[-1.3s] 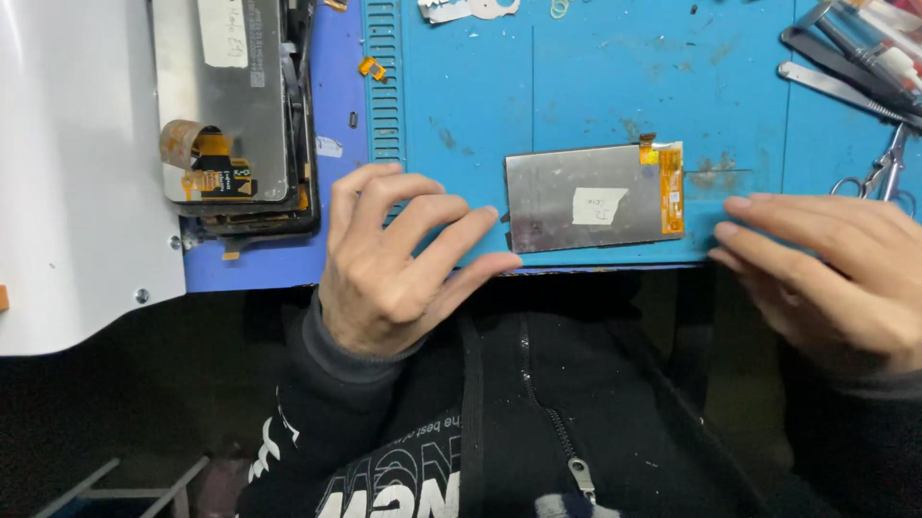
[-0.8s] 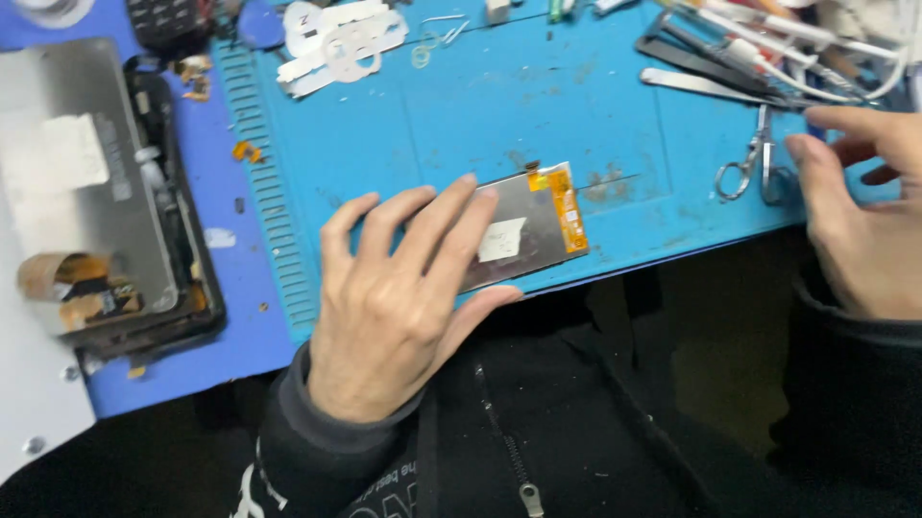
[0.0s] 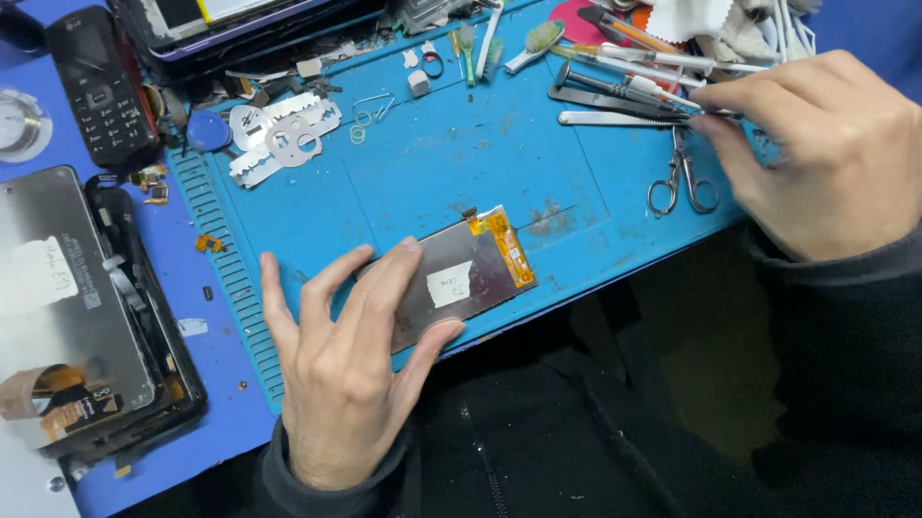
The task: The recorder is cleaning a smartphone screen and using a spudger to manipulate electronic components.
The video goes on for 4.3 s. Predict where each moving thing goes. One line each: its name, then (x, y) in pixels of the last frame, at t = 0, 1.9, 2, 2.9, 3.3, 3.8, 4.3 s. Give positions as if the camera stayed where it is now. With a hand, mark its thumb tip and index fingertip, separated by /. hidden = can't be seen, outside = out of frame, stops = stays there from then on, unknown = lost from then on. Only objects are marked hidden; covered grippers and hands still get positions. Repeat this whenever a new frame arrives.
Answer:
black curved tweezers: (617, 101) (617, 101) (617, 101) (645, 190) (632, 204) (629, 276) (633, 278)
left hand: (455, 330)/(408, 245) (437, 334)/(382, 261) (440, 332)/(388, 260) (481, 365)/(457, 265) (507, 333)/(500, 258) (490, 295)/(487, 250) (486, 290)/(482, 247)

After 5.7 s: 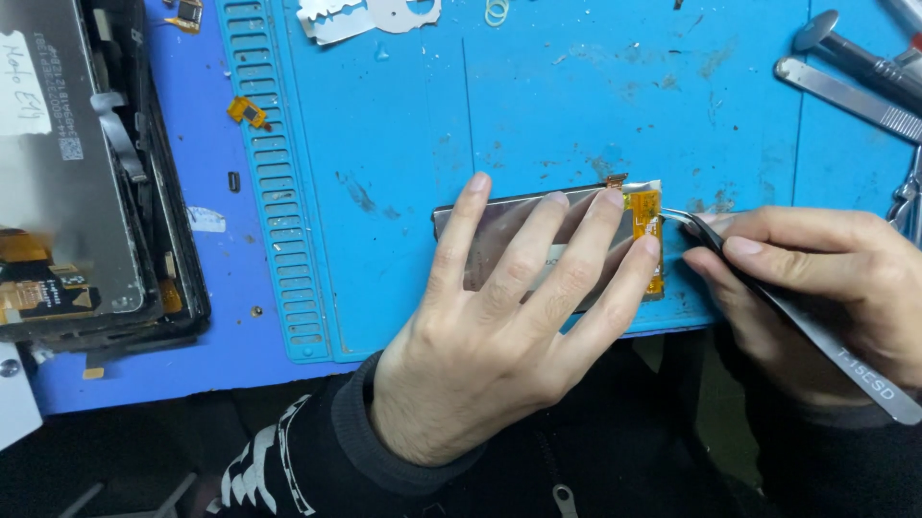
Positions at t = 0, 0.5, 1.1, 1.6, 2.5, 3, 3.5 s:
black curved tweezers: (800, 317) (797, 321) (803, 324) (798, 323) (799, 316) (801, 290) (870, 268)
small piece of yellow tape: hidden hidden hidden hidden (651, 207) (654, 181) (686, 181)
left hand: (620, 299)/(647, 243) (621, 301)/(648, 241) (623, 302)/(651, 242) (619, 304)/(649, 240) (622, 304)/(644, 244) (621, 299)/(644, 240) (628, 392)/(646, 261)
right hand: (700, 252)/(709, 247) (702, 261)/(705, 243) (710, 257)/(723, 248) (710, 258)/(714, 239) (725, 259)/(693, 227) (703, 233)/(703, 196) (761, 205)/(806, 227)

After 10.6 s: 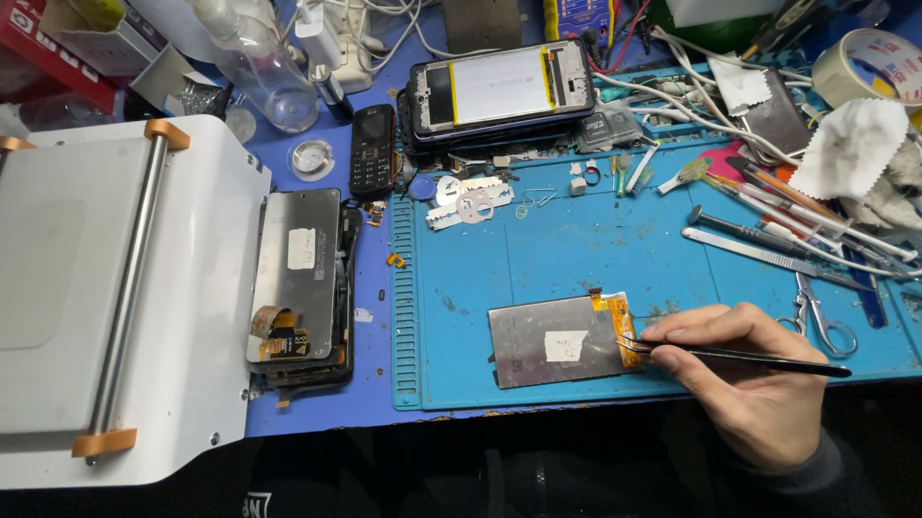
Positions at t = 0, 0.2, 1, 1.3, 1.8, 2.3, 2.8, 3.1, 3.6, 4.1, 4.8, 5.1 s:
black curved tweezers: (738, 357) (739, 360) (739, 391) (759, 464) (766, 502) outside (770, 510) outside (765, 498) (782, 504) outside (757, 494)
left hand: (423, 452)/(432, 443) (423, 445)/(432, 435) outside/(492, 512) outside/(559, 498) (604, 412)/(608, 380) stops
right hand: (668, 353)/(686, 345) (667, 355)/(685, 346) (691, 387)/(719, 368) (691, 439)/(713, 424) (748, 486)/(715, 463) (762, 502)/(727, 482) (748, 495)/(714, 472) (758, 502)/(722, 482) (750, 494)/(713, 469) (760, 485)/(726, 469) (765, 502)/(727, 481) (745, 484)/(714, 461)

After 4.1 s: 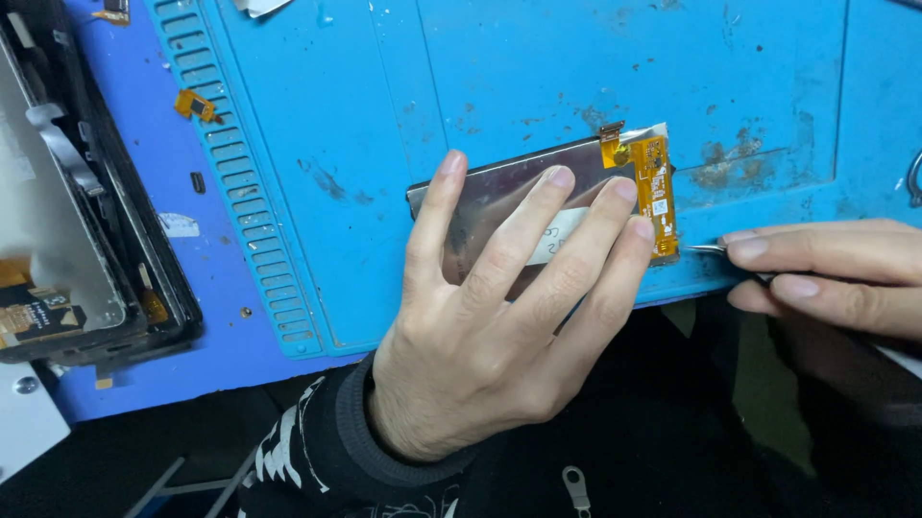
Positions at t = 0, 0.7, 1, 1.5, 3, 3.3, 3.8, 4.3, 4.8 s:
right hand: (798, 285)/(755, 262) (785, 290)/(740, 263) (787, 297)/(754, 268) (790, 304)/(750, 271) (782, 279)/(750, 249) (795, 295)/(750, 262) (793, 292)/(748, 261) (789, 299)/(742, 268) (790, 288)/(746, 259)

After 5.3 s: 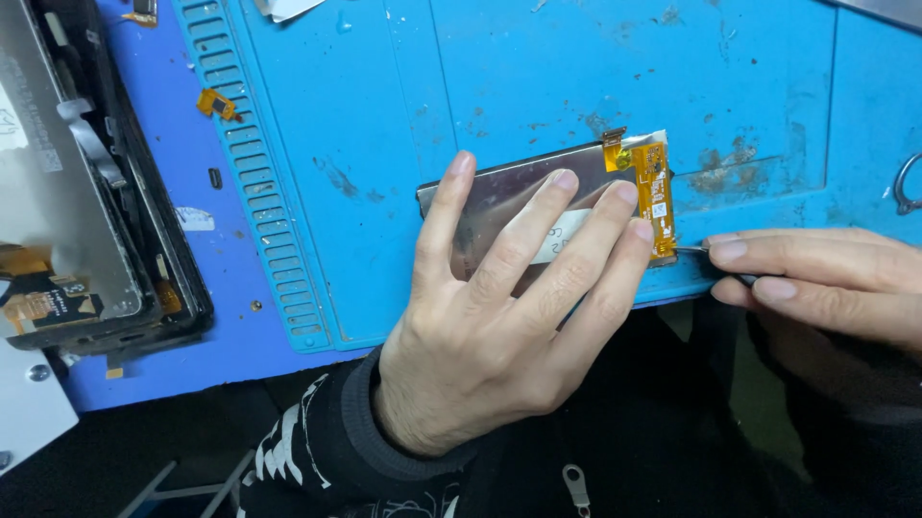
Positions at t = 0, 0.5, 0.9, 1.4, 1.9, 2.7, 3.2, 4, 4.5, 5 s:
right hand: (778, 283)/(732, 256) (788, 298)/(739, 266) (782, 285)/(738, 259) (779, 300)/(736, 269) (778, 306)/(754, 282) (780, 309)/(739, 280) (765, 308)/(742, 274) (775, 317)/(754, 285) (797, 316)/(756, 287) (733, 252)/(756, 262)

